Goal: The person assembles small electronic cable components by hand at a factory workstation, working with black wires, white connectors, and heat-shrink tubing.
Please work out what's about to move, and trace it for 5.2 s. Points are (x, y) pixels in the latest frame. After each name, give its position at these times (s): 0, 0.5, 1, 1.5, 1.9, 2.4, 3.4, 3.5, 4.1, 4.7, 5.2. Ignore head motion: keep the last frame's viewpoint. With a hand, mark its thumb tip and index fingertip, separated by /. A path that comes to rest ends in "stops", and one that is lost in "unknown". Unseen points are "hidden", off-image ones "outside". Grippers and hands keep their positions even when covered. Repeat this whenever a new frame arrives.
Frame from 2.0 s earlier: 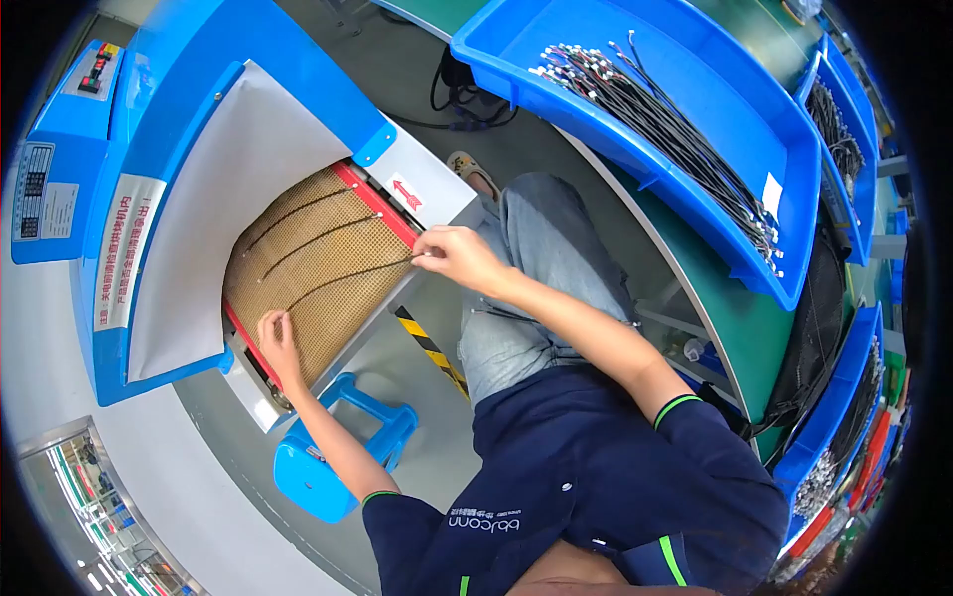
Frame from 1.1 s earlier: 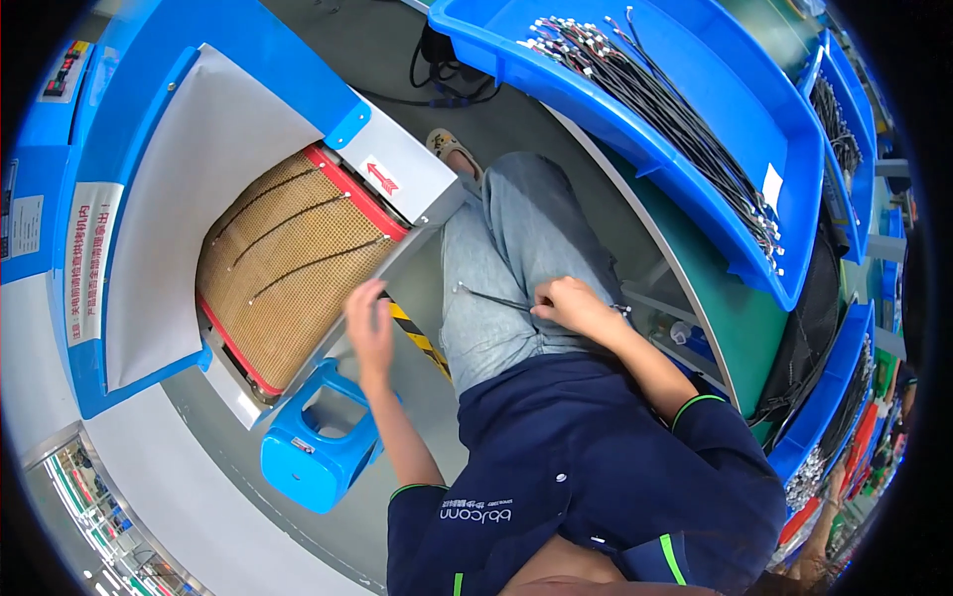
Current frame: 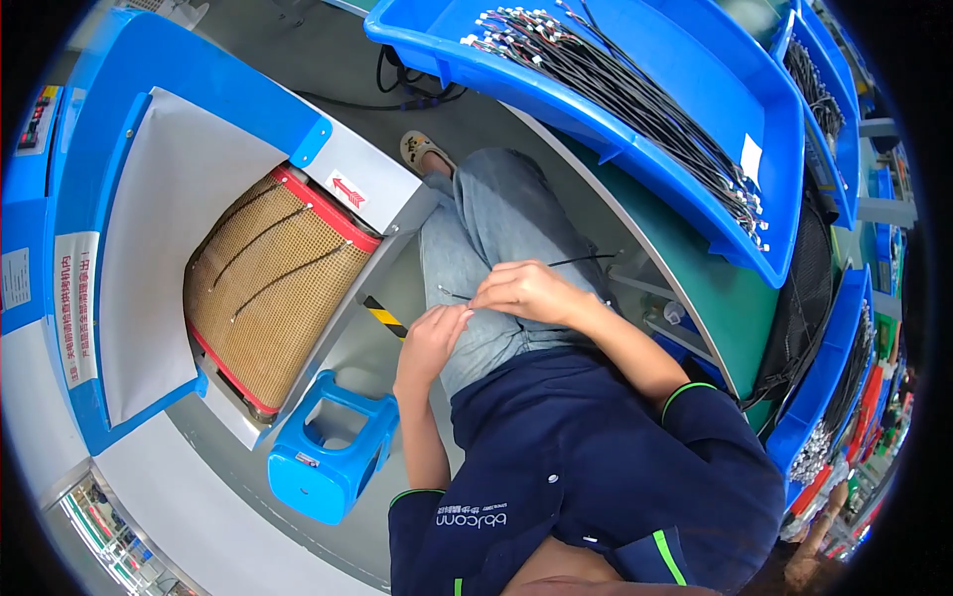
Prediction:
black cable with white connectors: (542, 267) (541, 276) (538, 282) (516, 273) (483, 276) (455, 288) (349, 318) (331, 318) (243, 296) (276, 264) (276, 264)
black cable with white connectors: (521, 310) (521, 310) (521, 310) (521, 310) (521, 310) (521, 310) (521, 310) (521, 310) (521, 310) (515, 292) (526, 281)
left hand: (469, 317)/(463, 309) (464, 318)/(458, 314) (469, 315)/(466, 307) (439, 313)/(435, 308) (407, 320)/(404, 316) (368, 337)/(364, 337) (288, 360)/(282, 359) (275, 359)/(270, 358) (204, 344)/(196, 338) (411, 306)/(408, 288) (444, 310)/(439, 304)
right hand: (487, 308)/(479, 301) (486, 313)/(479, 307) (496, 303)/(495, 295) (521, 282)/(515, 270) (534, 263)/(534, 255) (541, 256)/(543, 247) (443, 288)/(446, 279) (423, 289)/(426, 280) (398, 317)/(396, 298) (484, 300)/(483, 292) (488, 295)/(484, 287)

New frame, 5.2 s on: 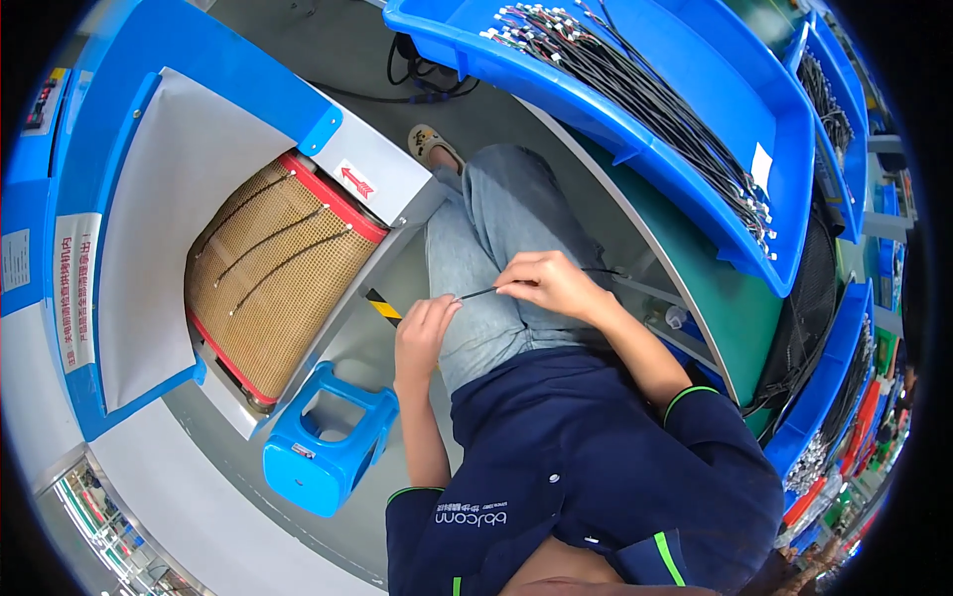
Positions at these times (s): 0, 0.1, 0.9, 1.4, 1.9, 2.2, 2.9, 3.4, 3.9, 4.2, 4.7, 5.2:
black cable with white connectors: (533, 279) (532, 276) (546, 264) (546, 271) (539, 273) (504, 273) (458, 277) (451, 297) (434, 305) (339, 283) (281, 271) (291, 277)
left hand: (457, 305)/(451, 299) (455, 307)/(447, 300) (469, 314)/(466, 304) (470, 309)/(468, 300) (468, 304)/(467, 298) (439, 305)/(436, 301) (387, 329)/(382, 327) (372, 343)/(369, 341) (349, 349)/(344, 348) (250, 355)/(246, 353) (195, 365)/(180, 355) (546, 515)/(551, 500)
right hand: (504, 292)/(500, 283) (506, 289)/(501, 282) (487, 305)/(482, 298) (490, 303)/(485, 295) (500, 298)/(497, 287) (529, 275)/(521, 263) (562, 256)/(560, 247) (561, 265)/(562, 260) (545, 284)/(545, 276) (393, 296)/(395, 282) outside unknown

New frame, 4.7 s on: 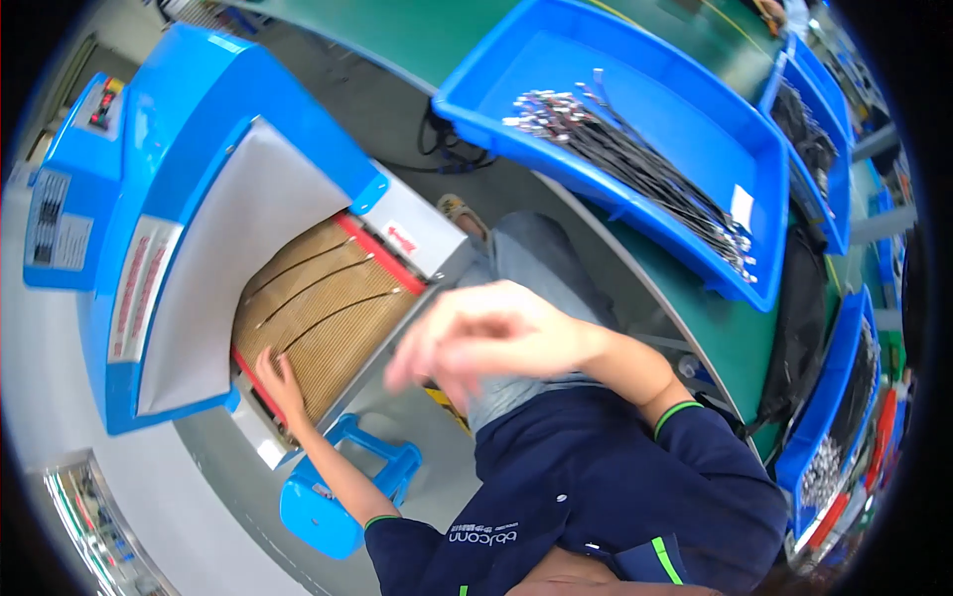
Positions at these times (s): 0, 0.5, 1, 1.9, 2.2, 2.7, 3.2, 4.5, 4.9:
black cable with white connectors: (335, 311) (369, 317) stops
bundle of black cables: (640, 161) (640, 161) (818, 274) (815, 285) (812, 268) (790, 185) (798, 151) hidden hidden
left hand: (283, 356)/(269, 347) (559, 417)/(559, 399) (731, 439)/(739, 427) (780, 438)/(785, 428) (791, 416)/(797, 406) (786, 338)/(794, 329) (779, 330)/(788, 318) (831, 197)/(809, 172) (827, 203)/(815, 182)

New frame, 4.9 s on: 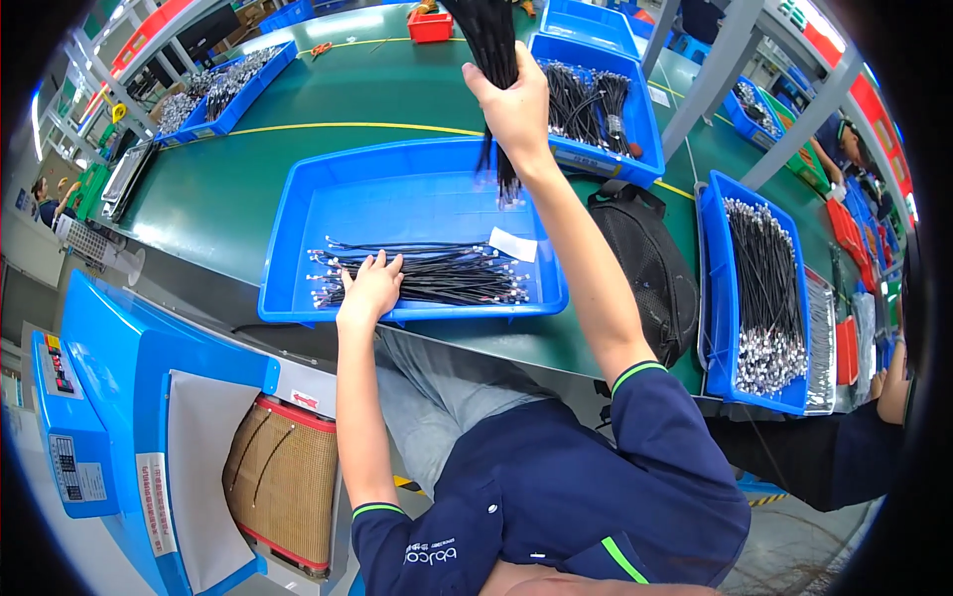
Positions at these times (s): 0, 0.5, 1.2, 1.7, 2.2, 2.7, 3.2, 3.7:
bundle of black cables: (496, 63) (428, 112) (347, 453) (367, 438) (455, 432) stops
left hand: (398, 273)/(398, 254) (296, 246)/(326, 211) (394, 493)/(399, 478) (348, 453)/(345, 447) (334, 442)/(334, 437) (323, 437)/(321, 435) stops
right hand: (467, 56)/(486, 49) (362, 118)/(380, 96) (355, 456)/(335, 455) (362, 434)/(363, 428) (339, 424)/(338, 422) (326, 428)/(322, 426) stops

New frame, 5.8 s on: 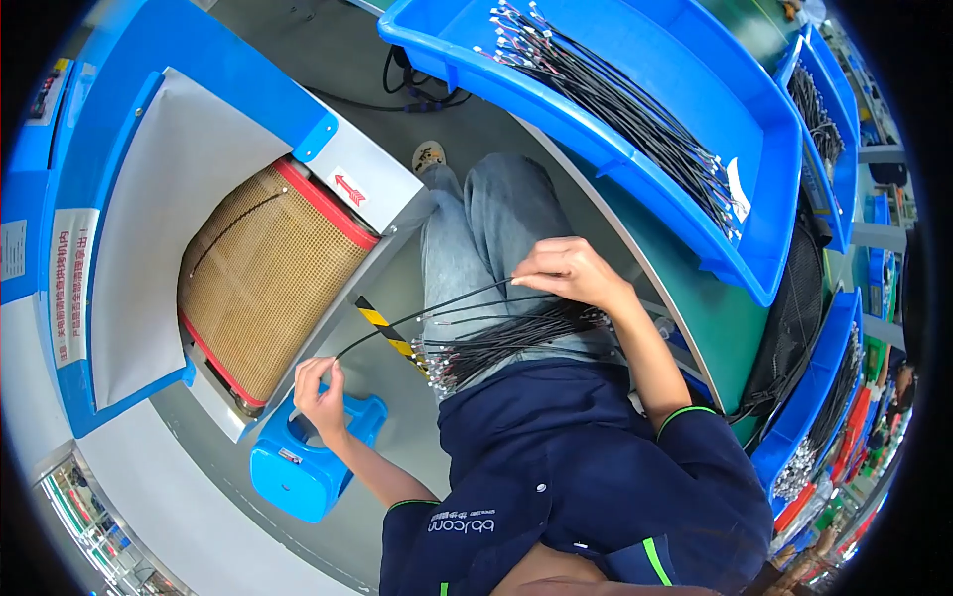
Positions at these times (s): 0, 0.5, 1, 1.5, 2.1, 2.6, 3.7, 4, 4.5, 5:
black cable with white connectors: (421, 313) (263, 299) (233, 275) (259, 262) stops
black cable with white connectors: (503, 301) (503, 301) (503, 301) (496, 300) (516, 293) (527, 289) (494, 288) (476, 289) (430, 290) (416, 303)
right hand: (521, 283)/(520, 275) (331, 271)/(333, 262) (296, 264)/(289, 248) (462, 319)/(462, 309) (461, 335)/(455, 326) (465, 353)/(461, 347) (479, 326)/(468, 315) (468, 324)/(464, 313) (510, 298)/(512, 288) (512, 299)/(514, 291)

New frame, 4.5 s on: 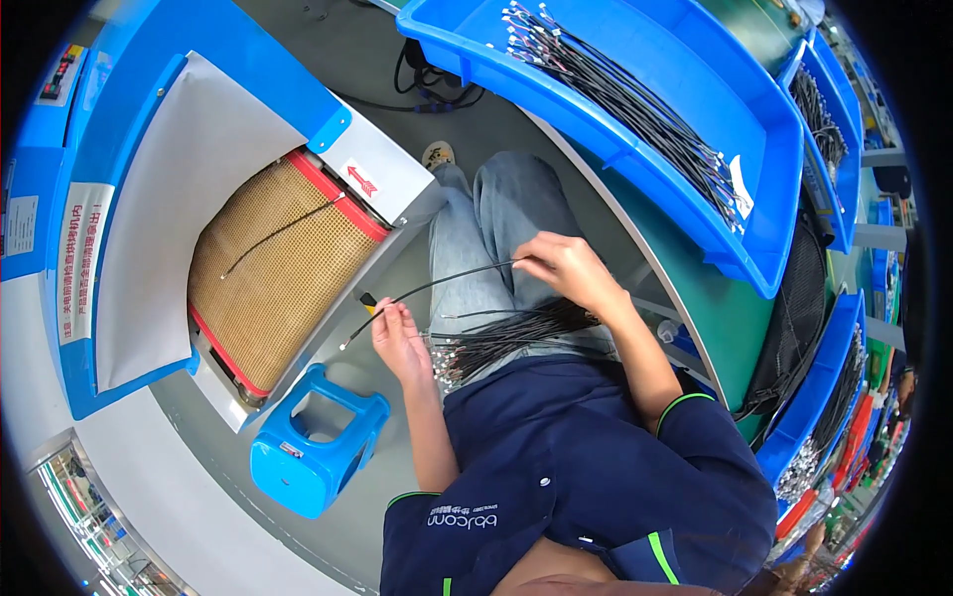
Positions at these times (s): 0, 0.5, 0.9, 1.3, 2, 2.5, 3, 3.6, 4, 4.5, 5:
black cable with white connectors: (438, 280) (424, 292) (426, 298) (421, 295) (285, 256) (283, 244) stops
black cable with white connectors: hidden hidden hidden hidden (485, 329) (474, 327) (486, 290) (503, 287) (556, 291) (544, 282) (546, 286)
left hand: (389, 306)/(388, 296) (380, 311)/(379, 301) (385, 319)/(386, 308) (369, 315)/(370, 305) (216, 296)/(218, 288) (218, 306)/(216, 294) (414, 323)/(416, 311) (454, 313)/(448, 297) (489, 314)/(485, 299) (481, 312)/(479, 303) (492, 312)/(491, 303)
right hand: (520, 266)/(522, 257) (522, 267)/(523, 260) (533, 281)/(535, 274) (519, 284)/(520, 272) (479, 326)/(479, 309) (470, 330)/(474, 323) (481, 299)/(473, 288) (499, 295)/(493, 284) (513, 309)/(508, 298) (552, 284)/(549, 273) (547, 295)/(539, 283)

